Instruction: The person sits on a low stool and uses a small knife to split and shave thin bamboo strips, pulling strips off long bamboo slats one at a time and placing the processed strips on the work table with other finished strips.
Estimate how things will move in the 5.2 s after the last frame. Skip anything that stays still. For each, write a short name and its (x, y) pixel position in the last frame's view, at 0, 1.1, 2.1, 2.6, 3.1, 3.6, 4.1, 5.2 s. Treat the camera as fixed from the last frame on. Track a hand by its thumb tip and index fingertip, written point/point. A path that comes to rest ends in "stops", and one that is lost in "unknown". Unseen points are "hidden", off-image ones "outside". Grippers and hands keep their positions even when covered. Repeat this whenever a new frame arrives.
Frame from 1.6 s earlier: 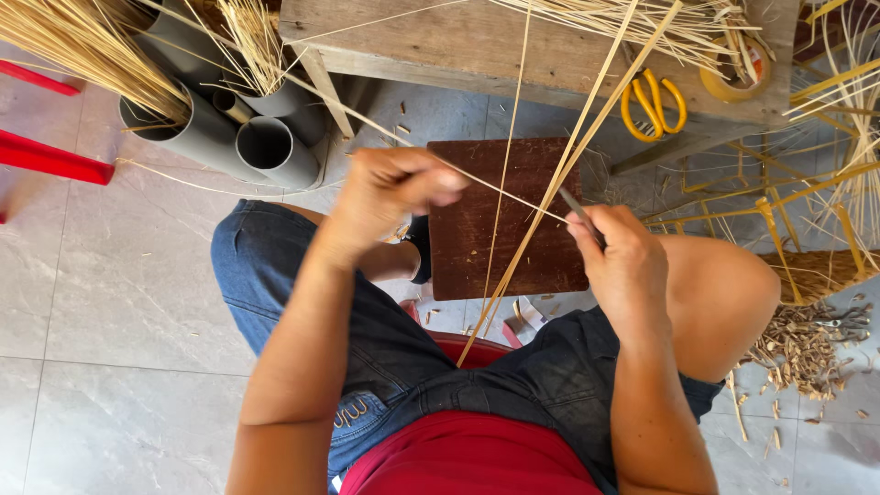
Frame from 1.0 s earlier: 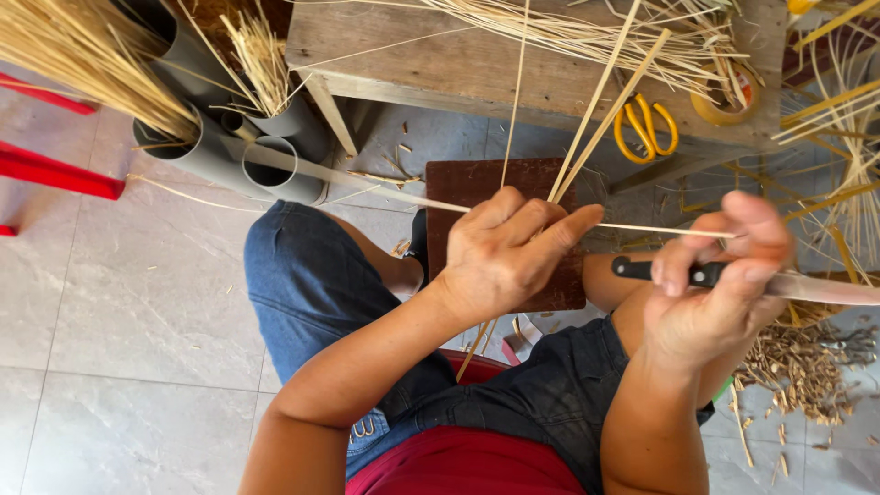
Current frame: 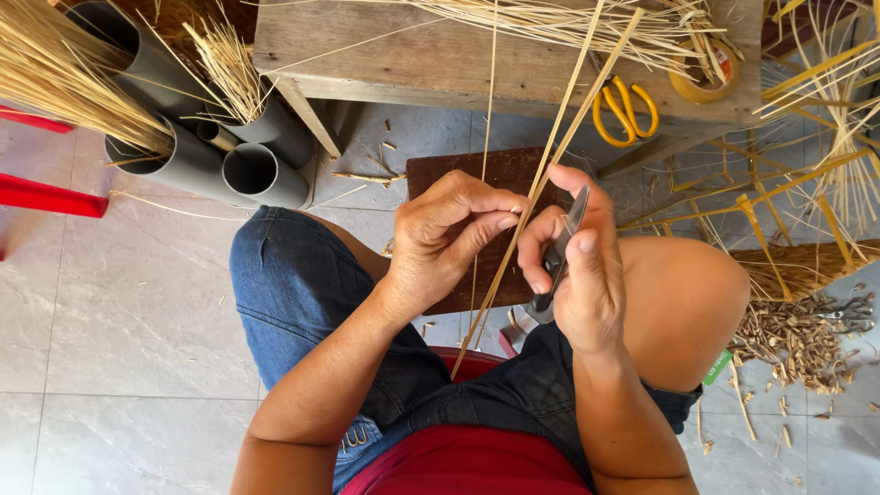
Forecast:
small black-handled knife: (561, 247) (521, 266) (516, 267) (524, 261) (525, 263) (539, 259) (523, 262) (520, 256)
left hand: (514, 222)/(516, 204) (512, 227)/(508, 213) (512, 232)/(501, 214) (511, 227)/(507, 211) (507, 229)/(507, 215) (520, 229)/(520, 216) (508, 222)/(505, 215) (489, 219)/(489, 202)
right hand: (589, 228)/(558, 171) (535, 252)/(524, 213) (522, 255)/(519, 222) (531, 243)/(526, 216) (532, 244)/(526, 218) (556, 236)/(530, 217) (530, 248)/(519, 215) (527, 236)/(521, 210)

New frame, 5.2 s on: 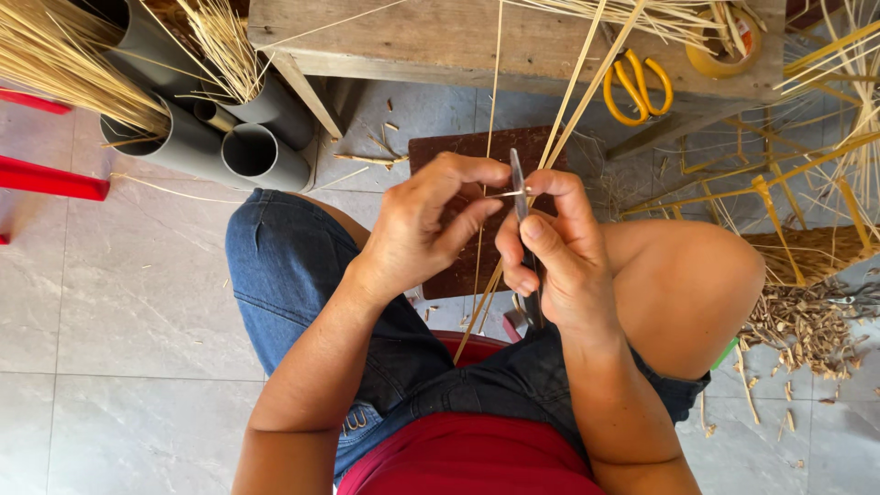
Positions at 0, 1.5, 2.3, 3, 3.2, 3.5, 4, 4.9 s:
small black-handled knife: (525, 239) (526, 303) (529, 326) (495, 309) (499, 309) (512, 292) (555, 267) (501, 301)
thin pale bamboo strip: (506, 195) (543, 212) (523, 236) (478, 199) (486, 193) (421, 213) (154, 224) (202, 199)
very thin bamboo sliver: hidden hidden hidden hidden hidden (518, 111) (597, 115) (525, 144)
left hand: (493, 200)/(492, 181) (579, 239)/(579, 229) (524, 262)/(518, 258) (559, 165)/(558, 175) (543, 151)/(536, 169) (378, 128)/(396, 160) (76, 186)/(102, 160) (264, 198)/(274, 195)
right hand: (533, 218)/(527, 191) (516, 255)/(499, 214) (509, 278)/(497, 262) (475, 277)/(465, 265) (483, 276)/(470, 263) (503, 260)/(495, 253) (551, 232)/(546, 223) (492, 282)/(476, 239)

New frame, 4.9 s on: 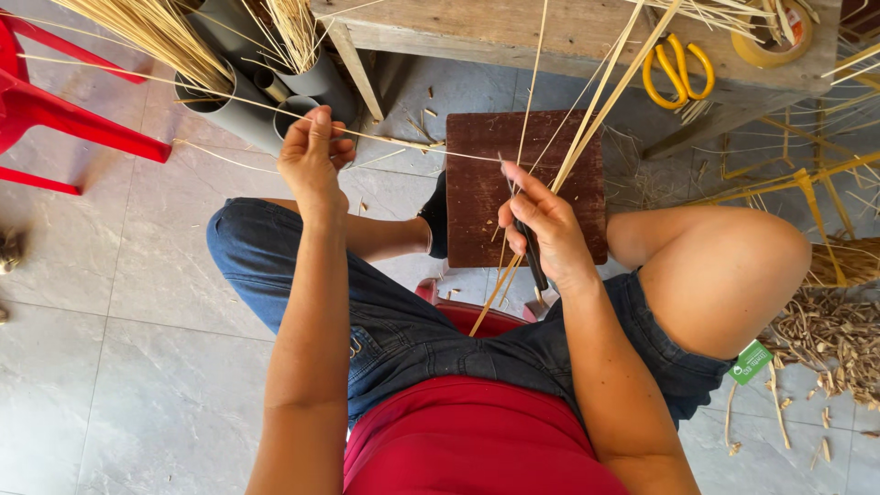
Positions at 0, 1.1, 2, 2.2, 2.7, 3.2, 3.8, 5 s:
small black-handled knife: (524, 224) (511, 223) (470, 212) (517, 177) (572, 106) (538, 89) (529, 78) (535, 148)
thin pale bamboo strip: (268, 107) (265, 137) (431, 270) (451, 217) (194, 28) outside hidden hidden
left hand: (320, 114)/(327, 115) (353, 164)/(374, 162) (429, 238)/(444, 216) (442, 222)/(451, 194) (223, 40)/(223, 28) outside outside (490, 150)/(497, 131)
right hand: (516, 201)/(505, 167) (503, 194)/(498, 183) (450, 191)/(443, 200) (493, 149)/(488, 160) (548, 86)/(537, 78) (518, 75)/(510, 70) (509, 69)/(502, 64) (516, 143)/(525, 148)

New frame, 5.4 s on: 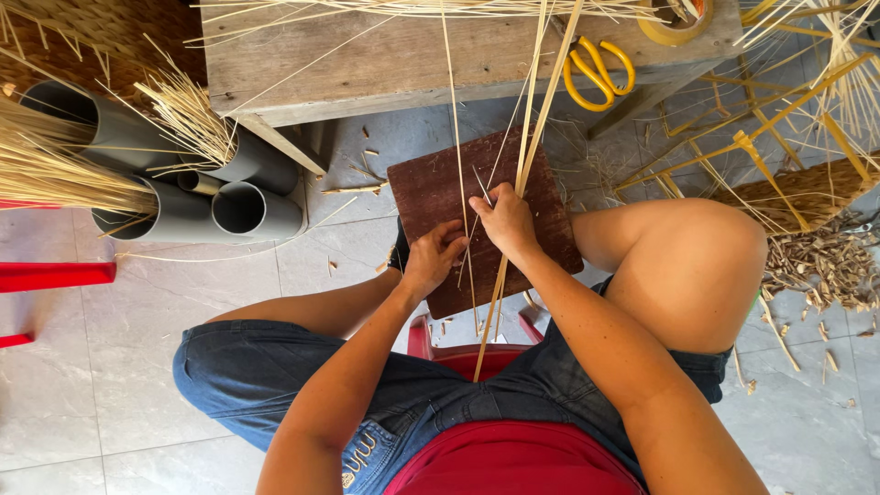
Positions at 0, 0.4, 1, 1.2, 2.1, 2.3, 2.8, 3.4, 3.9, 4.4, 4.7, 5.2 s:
small black-handled knife: (492, 205) (487, 210) (497, 238) (512, 271) (805, 286) (633, 261) (568, 250) (589, 255) (598, 294) (604, 311) (598, 327) (682, 361)
very thin bamboo sliver: (505, 142) (486, 131) (509, 152) (501, 177) (564, 227) (564, 227) (547, 182) (474, 167) (507, 170) (492, 154) stops
thin pale bamboo strip: (458, 144) (451, 145) (441, 161) (490, 186) (387, 177) (423, 125) (486, 136) (472, 136) (461, 144) (453, 146) stops
long bamboo slat: (523, 154) (523, 154) (523, 154) (523, 154) (523, 154) (523, 154) (523, 154) (531, 167) (534, 169) (552, 190) (555, 160) (545, 219)
long bamboo slat: (524, 182) (524, 182) (524, 182) (524, 182) (524, 182) (524, 182) (524, 182) (527, 191) (536, 201) (533, 215) (543, 217) (533, 223)
left hand: (466, 241)/(459, 224) (462, 235)/(469, 235) (454, 266)/(461, 255) (473, 296)/(483, 287) (351, 344)/(361, 334) (436, 285)/(443, 277) (517, 268)/(494, 253) (494, 268)/(494, 261) (496, 278)/(478, 258) (563, 357)/(568, 338) (540, 397)/(547, 385) (336, 402)/(341, 365)
right hand: (472, 195)/(491, 198) (473, 201)/(471, 204) (481, 232)/(482, 220) (484, 251)/(478, 250) (837, 251)/(811, 228) (624, 227)/(611, 219) (541, 236)/(554, 243) (567, 227)/(567, 226) (579, 271)/(574, 269) (595, 279)/(590, 273) (585, 299)/(584, 293) (662, 328)/(657, 331)

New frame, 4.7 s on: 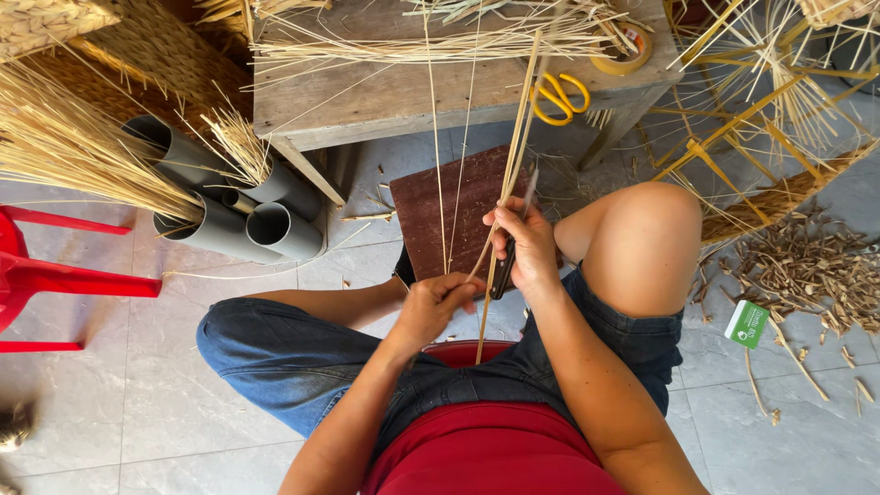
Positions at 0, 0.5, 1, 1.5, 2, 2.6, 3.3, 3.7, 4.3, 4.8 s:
small black-handled knife: (517, 234) (552, 219) (434, 264) (430, 303) (428, 306) (425, 314) (429, 313) (421, 302) (403, 312) (417, 302)
long bamboo slat: (520, 158) (511, 203) (457, 202) (460, 228) (464, 233) (466, 237) (455, 249) (445, 240) (432, 202) (447, 189)
left hand: (471, 288)/(481, 285) (306, 252)/(309, 220) (420, 228)/(417, 202) (408, 262)/(401, 234) (408, 266)/(399, 240) (402, 268)/(390, 247) (399, 275)/(391, 258) (385, 262)/(372, 245) (362, 228)/(344, 226) (389, 224)/(383, 215)
right hand: (504, 209)/(504, 207) (534, 194)/(532, 197) (415, 259)/(415, 258) (438, 281)/(421, 227) (437, 287)/(424, 236) (433, 293)/(422, 242) (436, 287)/(425, 251) (425, 276)/(413, 241) (384, 271)/(372, 250) (404, 258)/(392, 234)

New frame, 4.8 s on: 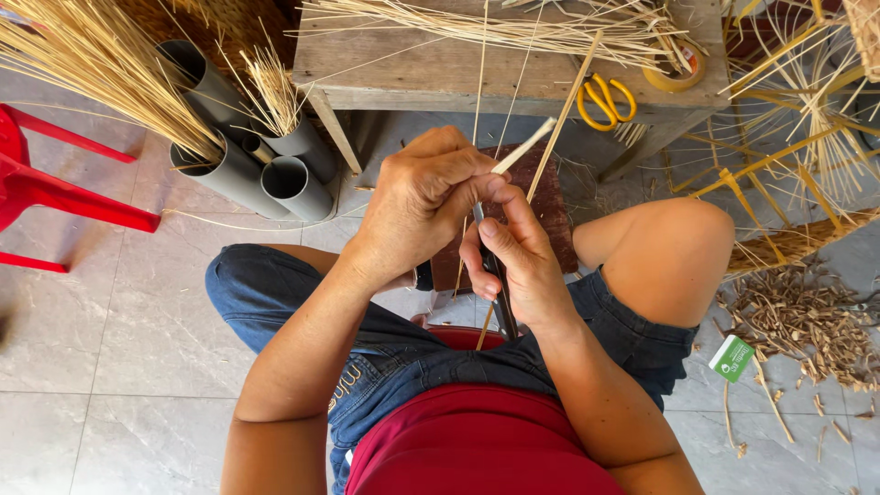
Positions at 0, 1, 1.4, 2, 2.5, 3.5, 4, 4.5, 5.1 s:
small black-handled knife: (492, 268) (487, 259) (454, 272) (484, 261) (469, 280) (592, 197) (587, 203) (563, 231) (566, 219)
long bamboo slat: (498, 169) (485, 146) (445, 128) (480, 163) (437, 135) (592, 116) (568, 98) (421, 97) (342, 119)
thin bamboo shaving strip: hidden hidden hidden hidden hidden (485, 158) (525, 150) stops
left hand: (498, 179)/(496, 169) (487, 167)/(480, 163) (465, 95)/(440, 109) (475, 180)/(470, 177) (409, 56)/(419, 68) (493, 137)/(495, 128) (557, 147)/(566, 144) (491, 130)/(494, 124) (519, 188)/(535, 186)
right hand: (491, 221)/(477, 195) (471, 217)/(461, 207) (438, 242)/(430, 235) (470, 219)/(462, 211) (455, 250)/(445, 247) (575, 175)/(572, 172) (567, 178)/(564, 175) (561, 201)/(548, 170) (564, 198)/(569, 166)

